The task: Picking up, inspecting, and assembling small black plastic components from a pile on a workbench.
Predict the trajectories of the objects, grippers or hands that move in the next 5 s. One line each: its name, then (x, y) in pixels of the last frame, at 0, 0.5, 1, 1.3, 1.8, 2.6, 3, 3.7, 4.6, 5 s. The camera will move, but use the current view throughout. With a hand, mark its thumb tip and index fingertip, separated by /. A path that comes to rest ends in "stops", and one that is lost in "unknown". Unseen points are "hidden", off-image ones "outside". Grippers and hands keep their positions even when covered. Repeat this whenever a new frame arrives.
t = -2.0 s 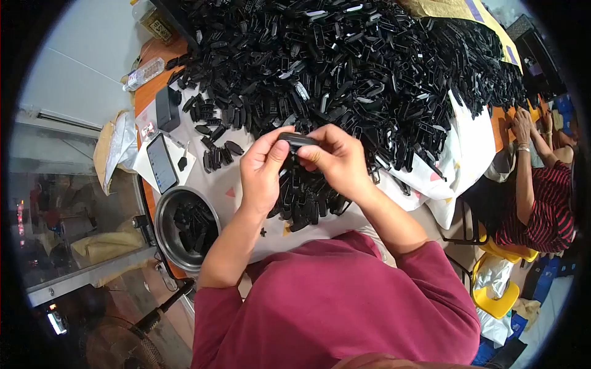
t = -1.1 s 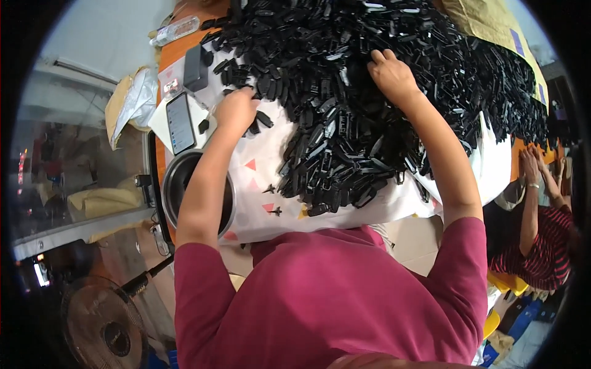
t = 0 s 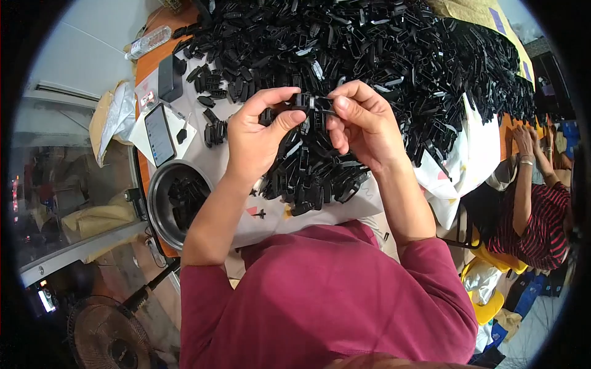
black plastic shell: (303, 102) (308, 115) (310, 120) (307, 122) (234, 133) hidden hidden hidden hidden hidden
black plastic clip frame: (323, 105) (326, 116) (327, 120) (318, 122) hidden hidden hidden hidden hidden hidden
black plastic shell: hidden hidden hidden hidden hidden (253, 127) (265, 96) (293, 109) (303, 112) (297, 152)
black plastic clip frame: hidden hidden hidden hidden hidden hidden (317, 66) (323, 104) (313, 109) hidden
left hand: (304, 114)/(296, 94) (308, 128)/(302, 104) (313, 133)/(305, 110) (307, 132)/(306, 110) (227, 110)/(232, 106) (251, 133)/(256, 120) (267, 105)/(262, 93) (296, 121)/(285, 102) (308, 121)/(300, 99) (282, 155)/(284, 138)
right hand: (340, 94)/(334, 97) (339, 104)/(336, 109) (342, 109)/(340, 117) (329, 116)/(327, 119) (323, 92)/(334, 76) (337, 53)/(331, 43) (321, 57)/(318, 54) (338, 78)/(333, 90) (317, 110)/(322, 100) (306, 169)/(302, 146)

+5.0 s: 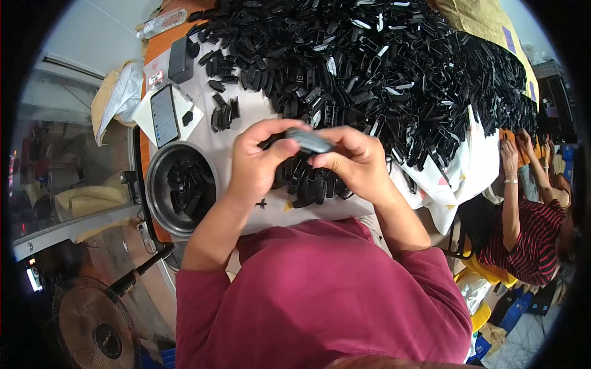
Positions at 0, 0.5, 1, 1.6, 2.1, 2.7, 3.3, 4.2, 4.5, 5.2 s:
black plastic shell: hidden hidden hidden (313, 114) (336, 121) (354, 156) (267, 154) hidden hidden hidden
black plastic clip frame: hidden hidden hidden (340, 82) (347, 125) (361, 161) hidden hidden hidden hidden
black plastic clip frame: hidden hidden hidden hidden hidden hidden hidden (372, 130) (343, 155) (339, 157)
left hand: (295, 142)/(297, 126) (258, 138)/(252, 128) (289, 128)/(281, 120) (315, 118)/(313, 102) (335, 132)/(333, 110) (353, 165)/(356, 143) (281, 150)/(284, 144) (326, 144)/(331, 126) (333, 160)/(331, 138) (329, 163)/(326, 144)
right hand: (316, 158)/(313, 136) (382, 87)/(376, 80) (377, 85)/(373, 77) (340, 88)/(341, 76) (347, 137)/(350, 124) (369, 173)/(373, 156) (383, 128)/(389, 112) (372, 128)/(372, 111) (337, 167)/(344, 145) (347, 163)/(347, 145)

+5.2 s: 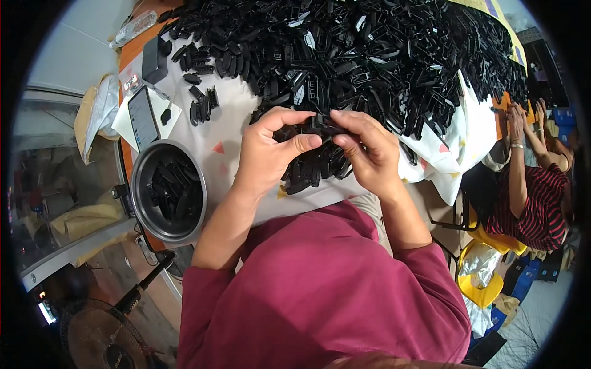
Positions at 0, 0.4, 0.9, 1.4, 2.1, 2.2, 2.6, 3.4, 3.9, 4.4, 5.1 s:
black plastic shell: (314, 126) (321, 130) (272, 124) hidden hidden hidden hidden hidden hidden hidden hidden
black plastic shell: hidden hidden hidden hidden (343, 111) (342, 111) (341, 125) (270, 135) hidden hidden hidden
black plastic clip frame: hidden hidden hidden (375, 87) (364, 101) (361, 109) (355, 127) hidden hidden hidden hidden
black plastic shell: hidden hidden hidden hidden hidden hidden hidden hidden hidden (290, 103) (329, 110)
black plastic clip frame: hidden hidden hidden hidden hidden hidden hidden hidden hidden (316, 99) (344, 114)
left hand: (319, 139)/(313, 118) (326, 146)/(321, 117) (259, 105)/(268, 103) (312, 99)/(299, 91) (332, 114)/(344, 94) (342, 130)/(349, 92) (340, 142)/(343, 110) (266, 137)/(269, 126) (285, 88)/(276, 85) (307, 107)/(300, 87) (332, 120)/(327, 96)
right hand: (339, 136)/(337, 115) (340, 147)/(339, 127) (353, 93)/(354, 79) (378, 93)/(376, 73) (376, 112)/(368, 91) (378, 113)/(367, 97) (367, 119)/(361, 120) (345, 125)/(349, 119) (421, 67)/(427, 63) (325, 99)/(320, 85) (353, 100)/(347, 104)

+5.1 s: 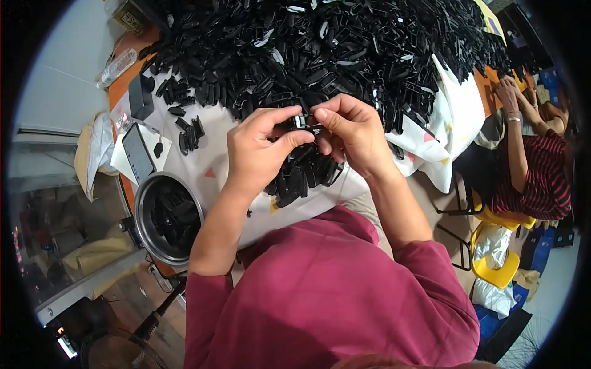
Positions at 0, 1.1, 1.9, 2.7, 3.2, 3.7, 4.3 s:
black plastic shell: hidden hidden hidden (290, 114) (295, 115) (295, 143) hidden
black plastic clip frame: hidden hidden (360, 110) (312, 115) (306, 117) hidden hidden
left hand: (304, 131)/(296, 108) (273, 101)/(270, 92) (282, 115)/(286, 96) (294, 125)/(288, 103) (294, 131)/(292, 110) (261, 116)/(281, 121) (291, 102)/(286, 99)
right hand: (319, 107)/(315, 112) (342, 96)/(352, 87) (370, 110)/(365, 101) (324, 119)/(319, 96) (326, 134)/(310, 115) (304, 149)/(306, 137) (319, 98)/(327, 89)

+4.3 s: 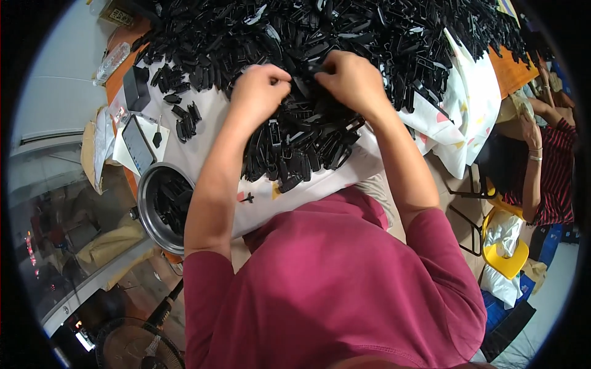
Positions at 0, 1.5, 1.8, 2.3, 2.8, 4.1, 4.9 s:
black plastic shell: hidden (283, 89) (292, 94) (300, 98) (231, 106) hidden hidden
black plastic shell: hidden hidden hidden hidden hidden (284, 87) (303, 105)
black plastic clip frame: hidden hidden hidden hidden hidden (315, 89) (320, 105)
left hand: (291, 81)/(285, 78) (287, 99)/(283, 81) (296, 109)/(288, 87) (309, 109)/(311, 88) (216, 80)/(228, 85) (285, 102)/(283, 92) (302, 119)/(295, 95)
right hand: (322, 75)/(330, 65) (317, 98)/(310, 74) (328, 100)/(318, 77) (321, 113)/(317, 93) (338, 65)/(331, 50) (320, 99)/(311, 70) (344, 118)/(321, 92)

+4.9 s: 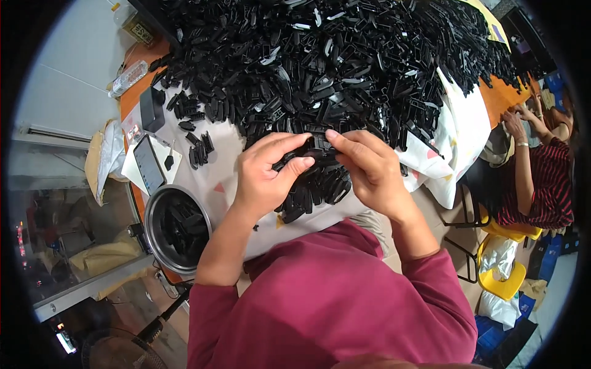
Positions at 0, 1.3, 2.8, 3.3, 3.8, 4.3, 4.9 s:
black plastic shell: hidden hidden (303, 140) (291, 152) (231, 157) hidden hidden
left hand: (310, 159)/(305, 138) (291, 138)/(291, 129) (297, 148)/(307, 133) (267, 146)/(280, 138) (226, 135)/(225, 127) (319, 132)/(318, 119) (279, 135)/(273, 121)
right hand: (345, 159)/(327, 136) (358, 105)/(365, 101) (317, 140)/(323, 126) (295, 164)/(300, 157) (319, 126)/(316, 117) (352, 110)/(350, 101) (323, 116)/(323, 105)

